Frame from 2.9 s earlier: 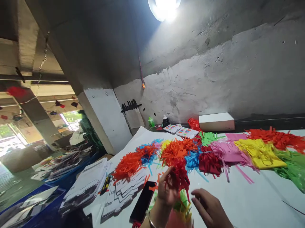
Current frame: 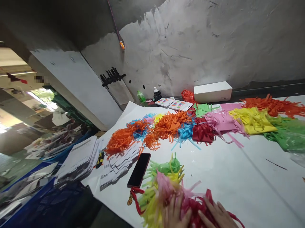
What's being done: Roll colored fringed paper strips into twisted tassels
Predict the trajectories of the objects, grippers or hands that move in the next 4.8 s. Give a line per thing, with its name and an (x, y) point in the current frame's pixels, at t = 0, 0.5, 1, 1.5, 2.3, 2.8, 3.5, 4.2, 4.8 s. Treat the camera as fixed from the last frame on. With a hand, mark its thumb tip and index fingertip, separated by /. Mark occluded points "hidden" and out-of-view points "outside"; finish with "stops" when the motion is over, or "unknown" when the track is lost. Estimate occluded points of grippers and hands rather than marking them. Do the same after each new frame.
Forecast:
dark red paper tassel: (198, 209) (187, 189) hidden hidden hidden hidden hidden hidden hidden
bunch of pink, yellow and green tassels: (161, 190) (160, 171) (158, 154) stops
right hand: (206, 226)/(195, 211) (212, 161)/(205, 162) (193, 134)/(196, 135) (202, 133)/(203, 135) (202, 129)/(204, 132) (202, 129)/(204, 132) (210, 130)/(210, 135) (206, 135)/(210, 141) (209, 138)/(212, 144)

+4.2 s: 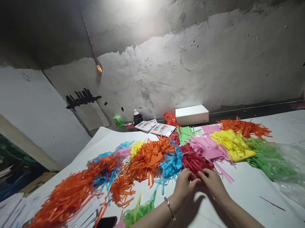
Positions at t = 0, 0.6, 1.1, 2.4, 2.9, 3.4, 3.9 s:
right hand: (195, 170)/(200, 178) (199, 175)/(204, 184) (202, 173)/(205, 183) (202, 164)/(203, 171) (197, 163)/(201, 167) (197, 163)/(202, 169) (198, 167)/(203, 172)

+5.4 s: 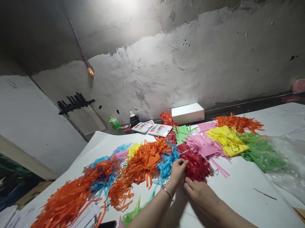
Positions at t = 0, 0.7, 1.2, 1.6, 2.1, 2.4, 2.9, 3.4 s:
dark red fringed paper sheet: (196, 168) (196, 163) (199, 166) (207, 160) (244, 194) outside outside outside
stack of dark red fringed paper: (192, 160) (191, 158) (192, 158) (185, 149) (183, 141) (189, 153) stops
left hand: (188, 160)/(187, 164) (196, 174)/(198, 175) (193, 172)/(194, 174) (177, 143)/(175, 144) (179, 138)/(177, 136) outside outside unknown

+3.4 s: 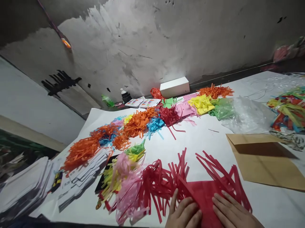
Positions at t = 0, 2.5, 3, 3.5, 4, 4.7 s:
dark red fringed paper sheet: (206, 198) (205, 196) (200, 195) (200, 200) (204, 198) (203, 201)
left hand: (196, 215)/(199, 210) (189, 198)/(193, 204) (187, 192)/(189, 198) (195, 199)/(196, 204) (188, 199)/(191, 201) (193, 198)/(195, 204)
right hand: (227, 220)/(214, 209) (218, 197)/(214, 199) (213, 194)/(205, 193) (212, 200)/(206, 206) (216, 188)/(212, 189) (218, 199)/(211, 204)

